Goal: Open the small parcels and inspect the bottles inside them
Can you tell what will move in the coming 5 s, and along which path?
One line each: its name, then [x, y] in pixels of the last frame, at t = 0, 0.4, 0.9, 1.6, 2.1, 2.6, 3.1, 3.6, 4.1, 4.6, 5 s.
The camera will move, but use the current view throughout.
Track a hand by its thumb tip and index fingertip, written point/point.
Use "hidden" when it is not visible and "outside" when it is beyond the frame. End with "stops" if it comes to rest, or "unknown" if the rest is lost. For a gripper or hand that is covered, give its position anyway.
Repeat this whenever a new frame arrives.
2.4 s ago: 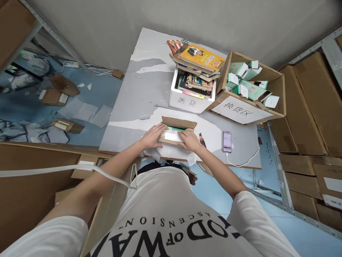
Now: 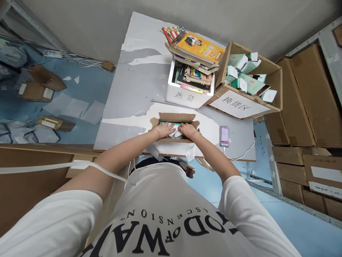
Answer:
crumpled white packing paper: [175, 132] [174, 135] [166, 138] [167, 139] [170, 139] [183, 127] [113, 118] [125, 125] stops
left hand: [168, 132]/[175, 132] [166, 131]/[169, 133] [166, 132]/[170, 129] [167, 129]/[170, 129] [168, 130]/[171, 130] [176, 125]/[179, 124] [120, 122]/[117, 118] [138, 133]/[119, 122] [166, 150]/[170, 136] [168, 144]/[169, 144] [168, 144]/[169, 143]
right hand: [183, 130]/[179, 130] [185, 135]/[181, 135] [175, 142]/[167, 138] [171, 141]/[167, 140] [179, 141]/[177, 143] [191, 131]/[197, 132] [121, 119]/[122, 114] [132, 132]/[132, 116] [184, 132]/[182, 130] [186, 137]/[181, 127] [176, 134]/[177, 128]

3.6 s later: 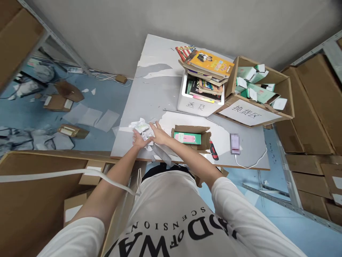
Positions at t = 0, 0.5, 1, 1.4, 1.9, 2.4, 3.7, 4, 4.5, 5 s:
small brown cardboard parcel: [191, 138] [192, 139] [190, 139] [190, 140] [190, 139] [187, 116] stops
green and white bottle box: [188, 138] [185, 138] [187, 136] [188, 136] [194, 133] [210, 143] [199, 148] [202, 148] [202, 147] [198, 148]
left hand: [153, 140]/[136, 130] [183, 157]/[185, 143] [183, 151]/[183, 151] [183, 150]/[183, 150] [183, 151]/[184, 144] [180, 132]/[181, 121] [191, 154]/[190, 142] [194, 155]/[192, 142] stops
right hand: [151, 139]/[151, 124] [197, 139]/[194, 137] [199, 144]/[195, 134] [191, 142]/[192, 135] [195, 138]/[195, 132] [213, 152]/[213, 147] [204, 151]/[202, 144] [209, 147]/[203, 147] [202, 155]/[198, 151] [202, 148]/[195, 142]

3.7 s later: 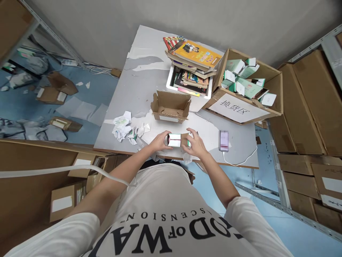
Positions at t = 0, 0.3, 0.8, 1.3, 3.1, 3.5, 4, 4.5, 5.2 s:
green and white bottle box: [175, 141] [178, 141] [178, 140] [174, 141] [157, 142] [161, 138] [184, 136] stops
pink bottle: hidden hidden hidden [178, 142] [178, 138] [176, 129] [175, 123] [165, 123] [176, 131]
left hand: [172, 148]/[172, 135] [175, 149]/[174, 136] [175, 148]/[175, 135] [176, 149]/[176, 136] [169, 144]/[168, 129] [167, 142]/[164, 125] [164, 146]/[162, 126] [167, 142]/[163, 130] [169, 151]/[166, 140]
right hand: [184, 145]/[182, 138] [189, 141]/[184, 141] [182, 149]/[178, 145] [183, 142]/[176, 136] [185, 146]/[187, 129] [188, 147]/[192, 140] [176, 144]/[178, 139] [171, 144]/[174, 137] [189, 118]/[187, 111]

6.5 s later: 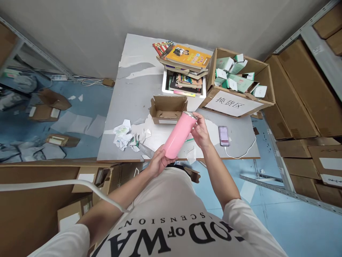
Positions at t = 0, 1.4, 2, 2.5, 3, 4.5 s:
green and white bottle box: [188, 141] [190, 135] [178, 140] [170, 145] [168, 143] [165, 145]
pink bottle: [180, 135] [215, 131] [206, 135] [187, 136] [175, 142] hidden
left hand: [166, 151]/[170, 146] [187, 151]/[186, 133] [174, 151]/[175, 138] [170, 152]/[172, 141] [171, 152]/[170, 141] [171, 151]/[172, 137]
right hand: [197, 127]/[194, 116] [223, 132]/[236, 126] [217, 140]/[229, 130] [194, 137]/[202, 125] [173, 149]/[174, 139] [171, 148]/[169, 137]

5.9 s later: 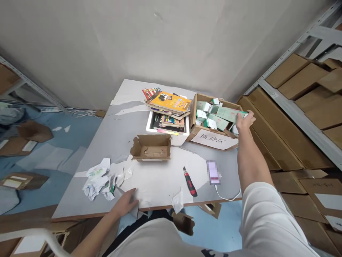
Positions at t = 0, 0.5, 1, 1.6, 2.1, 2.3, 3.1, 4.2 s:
small brown cardboard parcel: [152, 148] [152, 148] [154, 157] [156, 178] [157, 176] [156, 177] [156, 171] [156, 172]
green and white bottle box: [222, 126] [224, 114] stops
left hand: [137, 200]/[136, 190] [133, 181]/[128, 172] [139, 170]/[137, 160] [137, 185]/[136, 176] [140, 195]/[140, 187] [137, 194]/[136, 181] [143, 173]/[140, 168] [153, 187]/[157, 180]

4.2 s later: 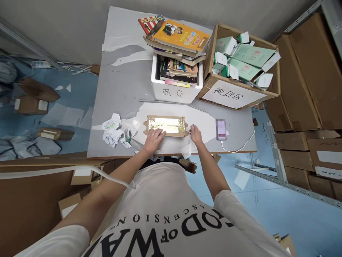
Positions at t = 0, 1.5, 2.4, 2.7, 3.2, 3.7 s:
red and black utility knife: hidden [180, 126] [200, 134] [205, 136] [204, 140] [204, 140]
clear plastic scrap: [186, 149] [186, 149] [186, 149] [186, 149] [190, 144] [145, 142]
left hand: [164, 139]/[167, 133] [163, 141]/[167, 132] [162, 145]/[166, 133] [159, 145]/[165, 135] [145, 145]/[140, 131] [128, 137]/[123, 126]

